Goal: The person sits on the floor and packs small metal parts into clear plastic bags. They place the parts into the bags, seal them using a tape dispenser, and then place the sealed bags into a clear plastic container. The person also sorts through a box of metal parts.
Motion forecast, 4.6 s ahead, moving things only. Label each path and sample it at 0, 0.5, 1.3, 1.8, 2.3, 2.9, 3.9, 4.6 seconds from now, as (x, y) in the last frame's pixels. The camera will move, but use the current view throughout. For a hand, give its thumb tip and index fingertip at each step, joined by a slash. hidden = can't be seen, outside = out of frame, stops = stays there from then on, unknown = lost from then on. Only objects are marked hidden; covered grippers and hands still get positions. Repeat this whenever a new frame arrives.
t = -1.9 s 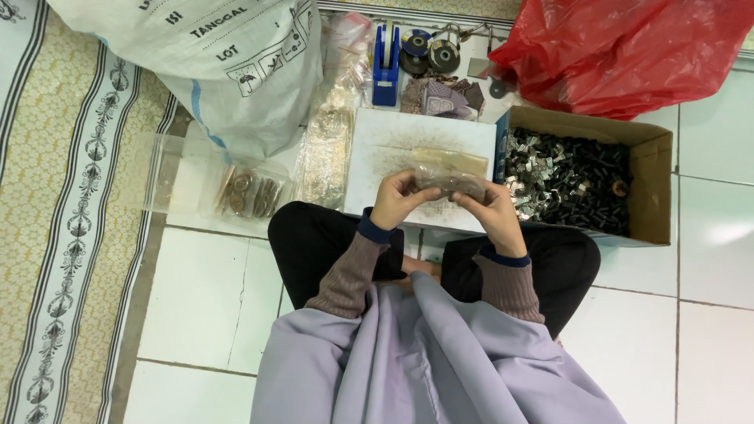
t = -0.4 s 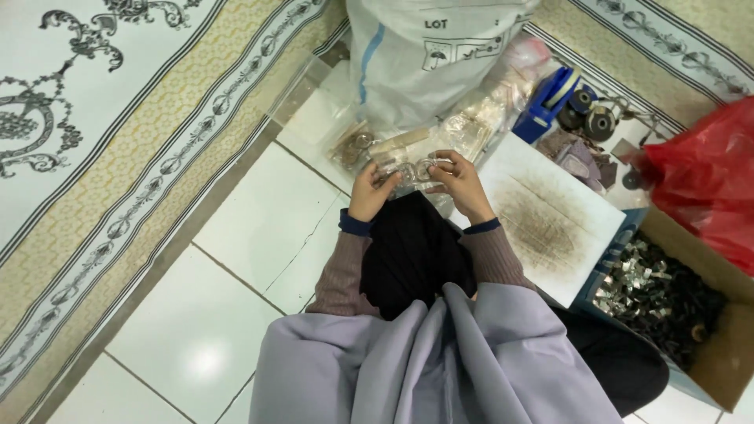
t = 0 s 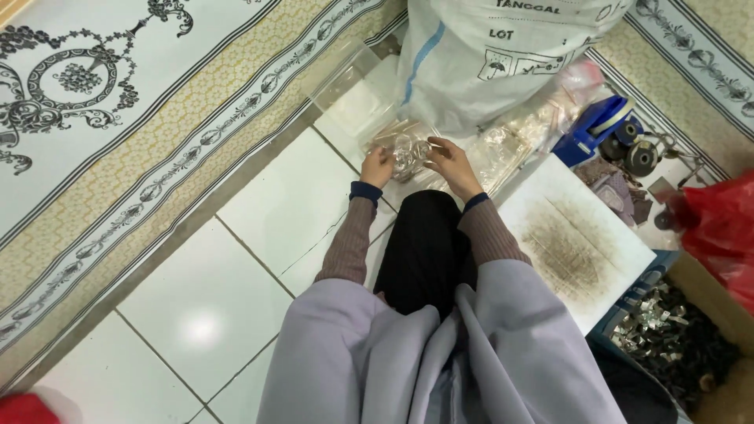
round copper wheel-shaped part: (707, 382) (707, 382) (707, 382) (707, 382) (707, 382) (707, 382) (707, 382) (738, 403)
left hand: (393, 155)/(386, 147) (390, 155)/(386, 139) (393, 173)/(394, 157) (436, 177)/(434, 156) (571, 251)/(583, 231) (703, 393)/(721, 378) (624, 339)/(636, 318) (638, 343)/(642, 327)
right hand: (425, 151)/(428, 137) (401, 157)/(396, 148) (405, 164)/(398, 151) (445, 173)/(446, 155) (600, 264)/(611, 248) outside (696, 386)/(711, 393) (690, 379)/(700, 393)

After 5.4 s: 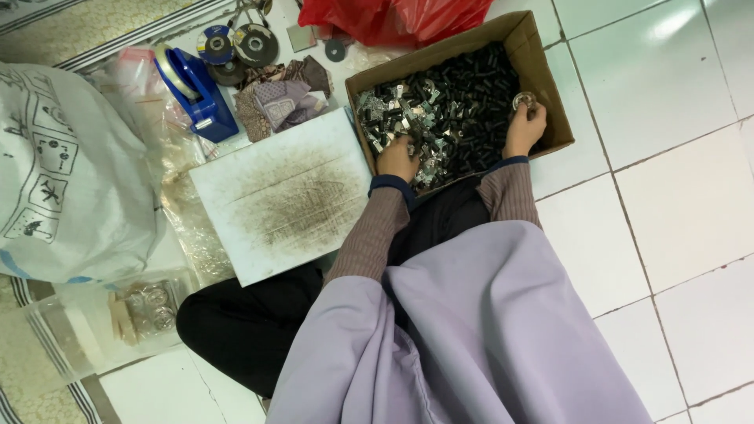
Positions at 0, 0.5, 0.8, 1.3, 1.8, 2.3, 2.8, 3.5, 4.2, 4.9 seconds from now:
round copper wheel-shaped part: (524, 102) (493, 134) stops
left hand: (416, 157)/(410, 143) (410, 177)/(418, 156) (423, 163)/(425, 147) (383, 147)/(387, 134) (385, 157)/(391, 146) (388, 154)/(394, 148) (389, 152)/(393, 148) (409, 172)/(403, 141) (394, 150)/(398, 137) (404, 128)/(407, 121)
right hand: (523, 104)/(528, 100) (494, 128)/(501, 119) (462, 132)/(465, 122) (416, 193)/(398, 140) (429, 153)/(418, 141) (414, 184)/(422, 165) (419, 167)/(415, 156) (424, 156)/(430, 150) (429, 148)/(433, 142) (411, 155)/(414, 139)

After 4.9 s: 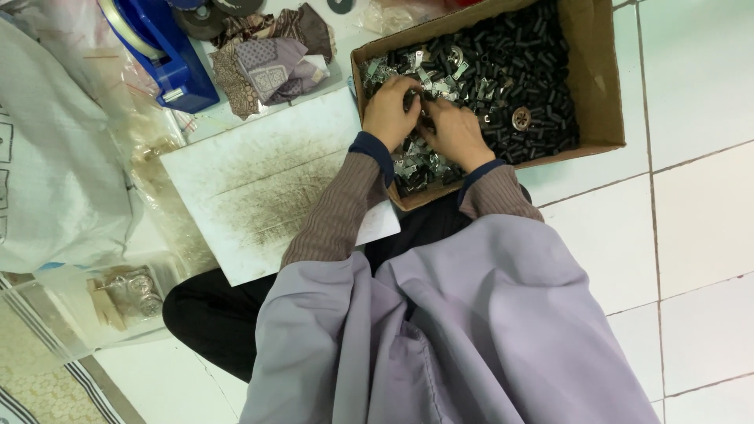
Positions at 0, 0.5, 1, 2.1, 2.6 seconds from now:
round gold metal disc: hidden hidden hidden (416, 74) (420, 103)
left hand: (416, 98)/(420, 88) (407, 120)/(414, 108) (416, 88)/(421, 83) (407, 70)/(412, 67) (423, 98)/(421, 95)
right hand: (421, 128)/(426, 108) (438, 124)/(443, 93) (452, 116)/(455, 115) (443, 122)/(438, 97) (427, 156)/(449, 92)

